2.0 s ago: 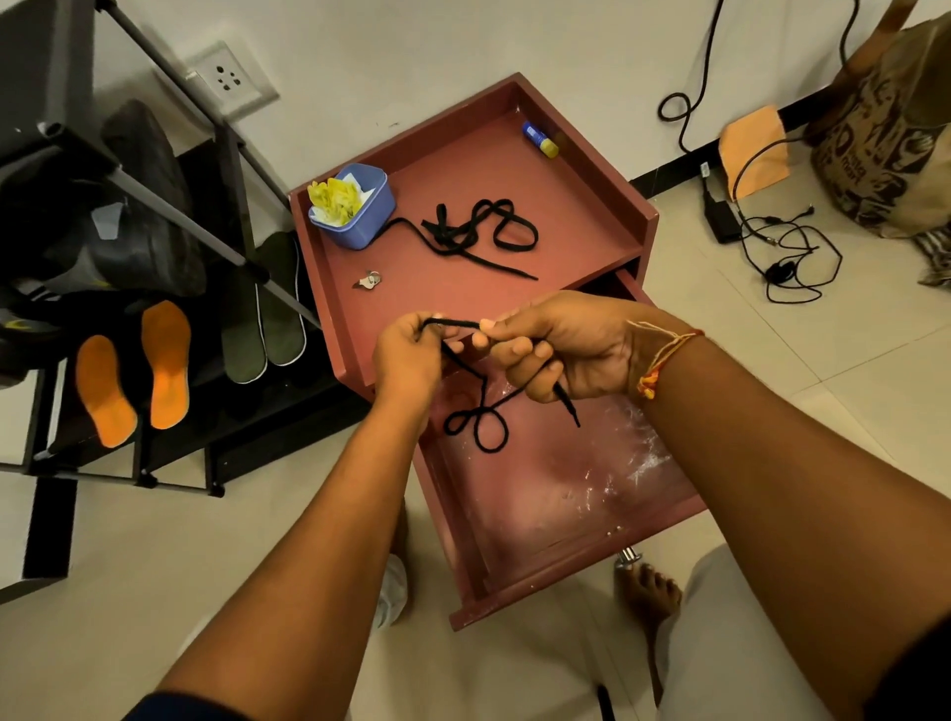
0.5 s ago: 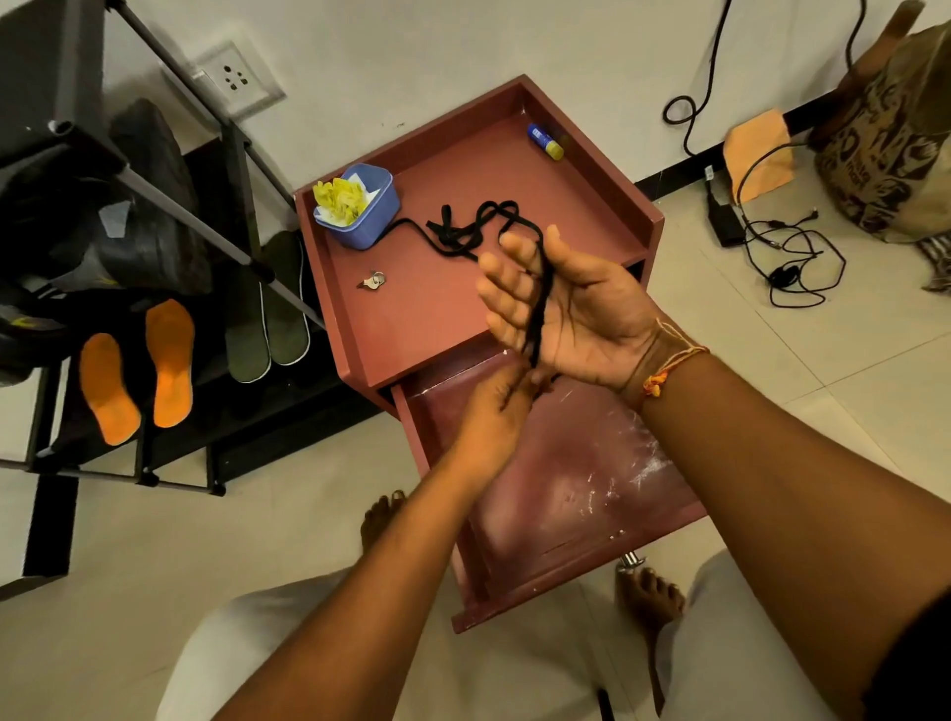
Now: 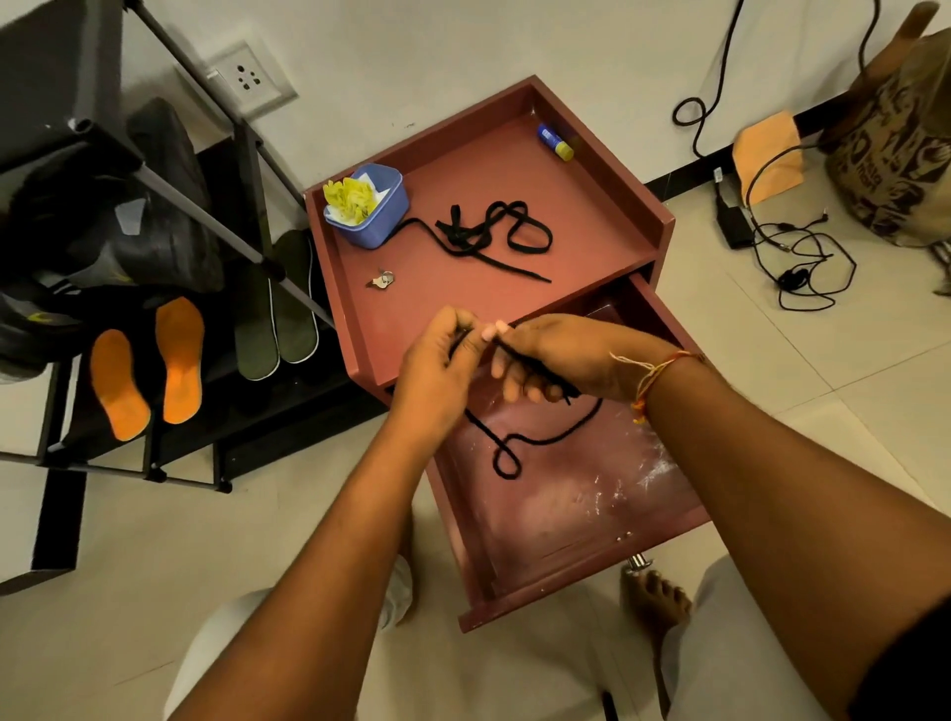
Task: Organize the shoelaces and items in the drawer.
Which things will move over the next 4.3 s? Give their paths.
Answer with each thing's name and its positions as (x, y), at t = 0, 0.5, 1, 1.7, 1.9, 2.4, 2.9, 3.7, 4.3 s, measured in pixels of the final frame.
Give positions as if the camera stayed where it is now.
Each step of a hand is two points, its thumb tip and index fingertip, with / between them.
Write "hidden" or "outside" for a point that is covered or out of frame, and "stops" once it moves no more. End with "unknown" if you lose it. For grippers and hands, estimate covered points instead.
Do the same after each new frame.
black shoelace: (520, 364) (553, 316) (522, 358) (558, 328) (536, 352) (565, 286) (539, 367) (540, 356) (547, 397)
left hand: (493, 324)/(485, 343) (545, 394)/(553, 403) (499, 324)/(491, 337) (545, 367)/(535, 387) (483, 301)/(485, 325) (562, 387)/(563, 409) (502, 326)/(503, 350) (505, 335)/(523, 358) (502, 359)/(513, 355)
right hand: (494, 317)/(496, 374) (562, 221)/(522, 240) (491, 309)/(507, 386) (538, 243)/(500, 295) (499, 281)/(497, 376) (586, 202)/(527, 215) (493, 289)/(494, 375) (488, 308)/(517, 362) (481, 345)/(517, 374)

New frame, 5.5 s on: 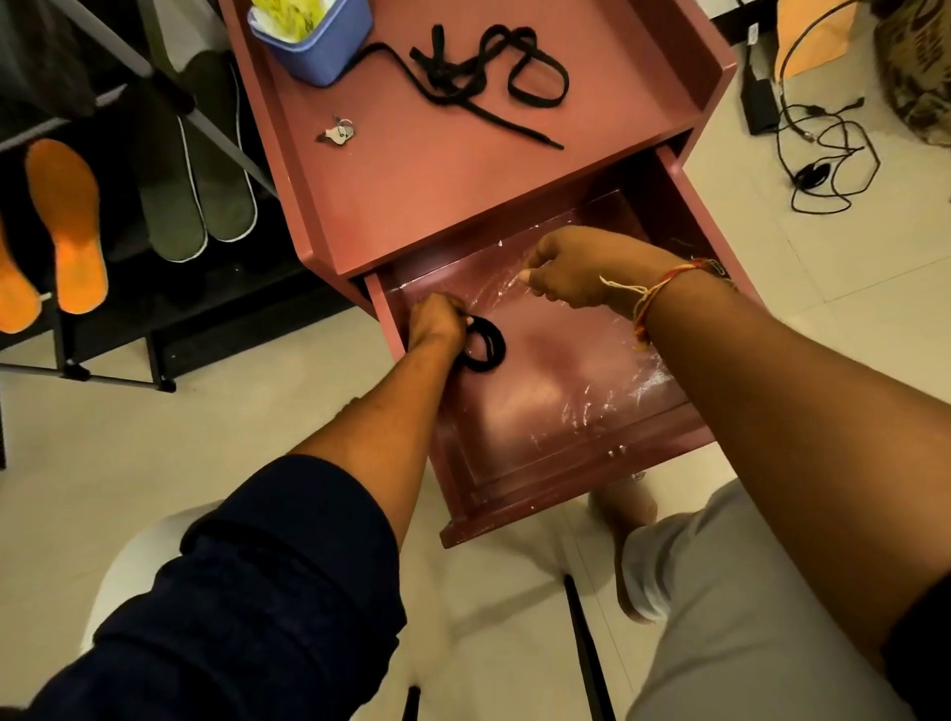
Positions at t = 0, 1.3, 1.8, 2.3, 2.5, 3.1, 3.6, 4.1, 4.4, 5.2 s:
black shoelace: (480, 345) (511, 325) stops
black shoelace: (478, 74) (491, 75) (498, 133) (508, 140) (520, 169) (499, 184) (509, 199) (537, 227) (513, 256) (598, 172)
left hand: (459, 322)/(464, 313) (511, 170)/(513, 169) (497, 197)/(495, 174) (533, 190)/(529, 195) (516, 179)/(526, 181) (497, 145)/(489, 124) (509, 145)/(527, 153) (569, 295)/(578, 304) (478, 196)/(486, 208) (579, 310)/(557, 327)
right hand: (519, 270)/(525, 280) (567, 143)/(572, 131) (535, 154)/(537, 164) (557, 117)/(538, 124) (575, 161)/(571, 175) (524, 149)/(508, 214) (580, 43)/(570, 83) (584, 73)/(545, 105) (507, 163)/(523, 254) (654, 22)/(605, 7)

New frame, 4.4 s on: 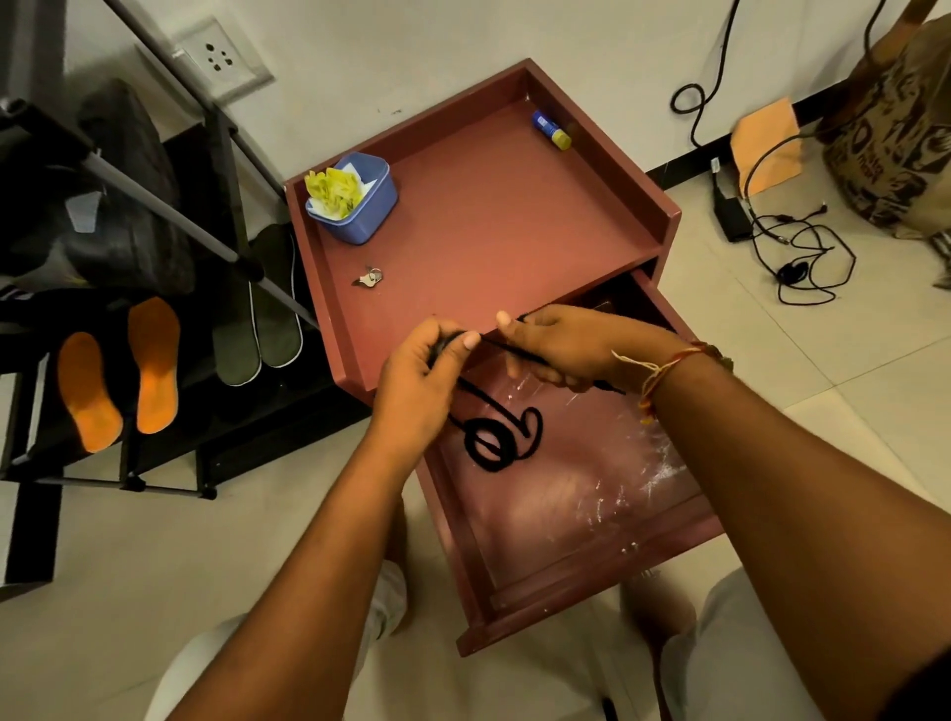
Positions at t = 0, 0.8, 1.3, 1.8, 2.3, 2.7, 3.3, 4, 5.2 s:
black shoelace: (502, 379) (564, 312) (525, 350) (561, 300) (539, 361) (556, 311) (545, 318) (558, 303) (541, 345)
left hand: (473, 333)/(479, 343) (565, 418)/(550, 433) (479, 309)/(475, 333) (554, 392)/(554, 416) (493, 326)/(488, 346) (509, 356)/(528, 364) (533, 354)/(533, 374) (557, 387)/(565, 407) (486, 320)/(521, 324)
right hand: (494, 308)/(514, 374) (593, 209)/(555, 204) (486, 295)/(506, 375) (572, 206)/(529, 203) (492, 289)/(496, 377) (540, 225)/(518, 269) (524, 250)/(492, 305) (568, 205)/(524, 230) (496, 273)/(514, 331)

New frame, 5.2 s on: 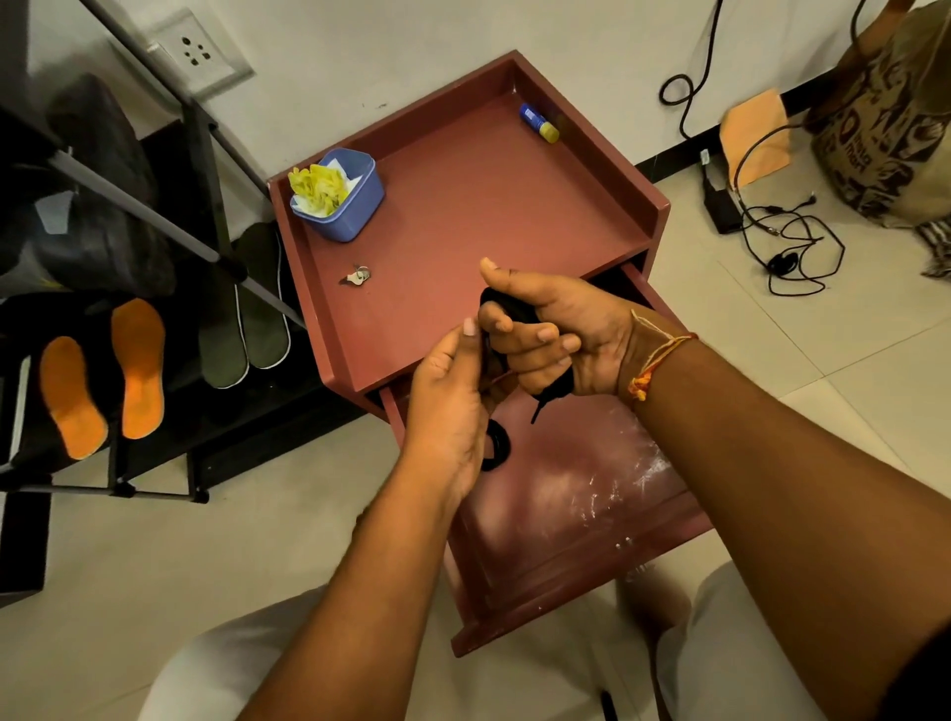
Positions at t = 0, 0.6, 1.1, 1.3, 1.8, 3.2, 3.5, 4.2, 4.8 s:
black shoelace: (529, 342) (537, 350) (529, 365) (526, 359) (554, 369) (592, 385) stops
small silver keys: (355, 277) (355, 277) (355, 277) (355, 277) (355, 277) (355, 277) (383, 294) (454, 341) (509, 409)
left hand: (473, 317)/(510, 320) (501, 353)/(516, 341) (502, 354)/(522, 341) (492, 354)/(514, 351) (518, 369)/(528, 364) (390, 300)/(358, 277) (386, 285)/(352, 259) (452, 335)/(456, 336) (499, 403)/(493, 401)
right hand: (482, 269)/(502, 327) (482, 275)/(507, 330) (480, 289)/(507, 330) (488, 302)/(507, 331) (561, 347)/(582, 366) (481, 320)/(470, 279) (489, 331)/(477, 275) (458, 330)/(454, 310) (515, 417)/(508, 408)

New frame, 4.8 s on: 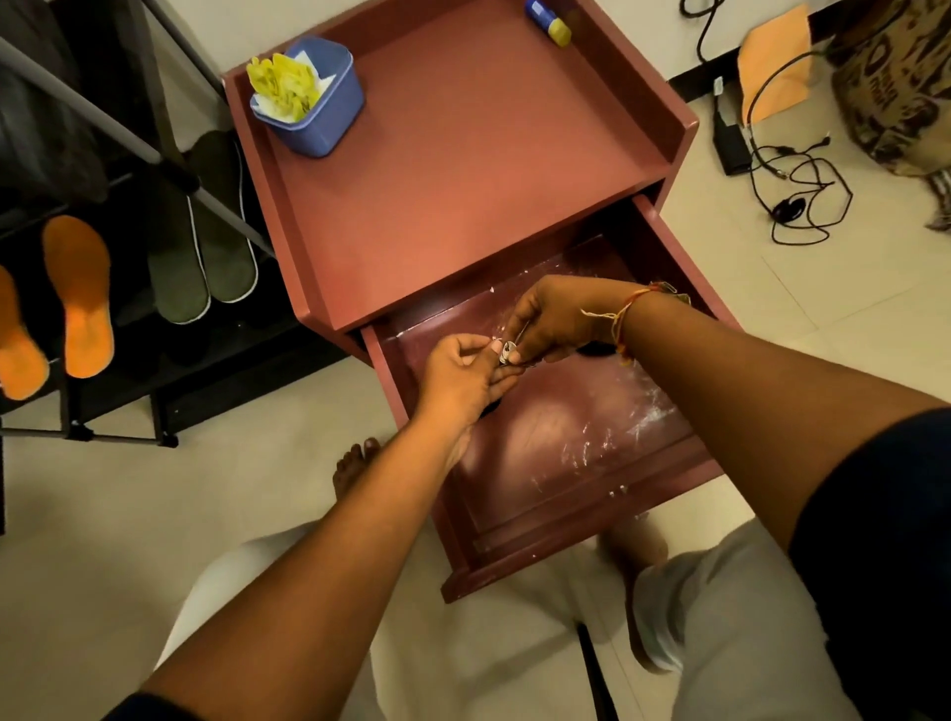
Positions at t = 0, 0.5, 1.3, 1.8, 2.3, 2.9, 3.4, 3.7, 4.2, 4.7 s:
small silver keys: (507, 352) (556, 372) (515, 388) stops
blue and yellow glue stick: (548, 21) (548, 21) (548, 21) (548, 21) (522, 42) (440, 104) (469, 159) (524, 292) (589, 414) (553, 414)
red wooden drawer: (553, 397) (553, 397) (553, 397) (553, 397) (553, 397) (553, 397) (553, 397) (553, 397) (553, 397) (538, 367)
left hand: (495, 345)/(488, 343) (489, 382)/(484, 374) (464, 245)/(450, 207) (478, 218)/(458, 161) (477, 217)/(462, 158) (477, 218)/(459, 168) (476, 222)/(457, 172) (480, 337)/(476, 321) (555, 561)/(547, 526) (529, 543)/(536, 501)
right hand: (513, 360)/(505, 351) (563, 368)/(564, 356) (487, 244)/(496, 254) (516, 125)/(546, 49) (525, 87)/(544, 37) (446, 113)/(444, 75) (483, 169)/(466, 161) (537, 303)/(538, 289) (590, 429)/(603, 403) (556, 419)/(572, 409)

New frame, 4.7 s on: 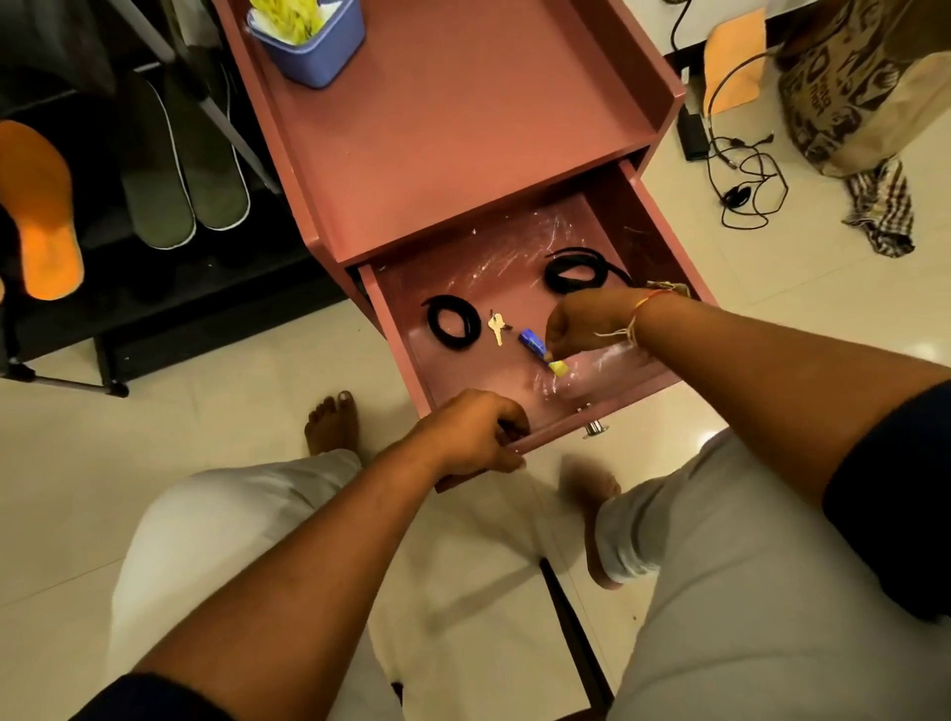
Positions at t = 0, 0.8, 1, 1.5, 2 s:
red wooden drawer: (528, 312) (517, 258) (514, 246) (494, 228) (490, 227)
left hand: (522, 461)/(526, 427) (453, 303)/(422, 212) (438, 279)/(405, 200) (417, 247)/(403, 219) (413, 256)/(410, 226)
right hand: (546, 355)/(558, 350) (549, 258)/(523, 183) (529, 244)/(508, 178) (527, 195)/(519, 173) (522, 197)/(522, 179)

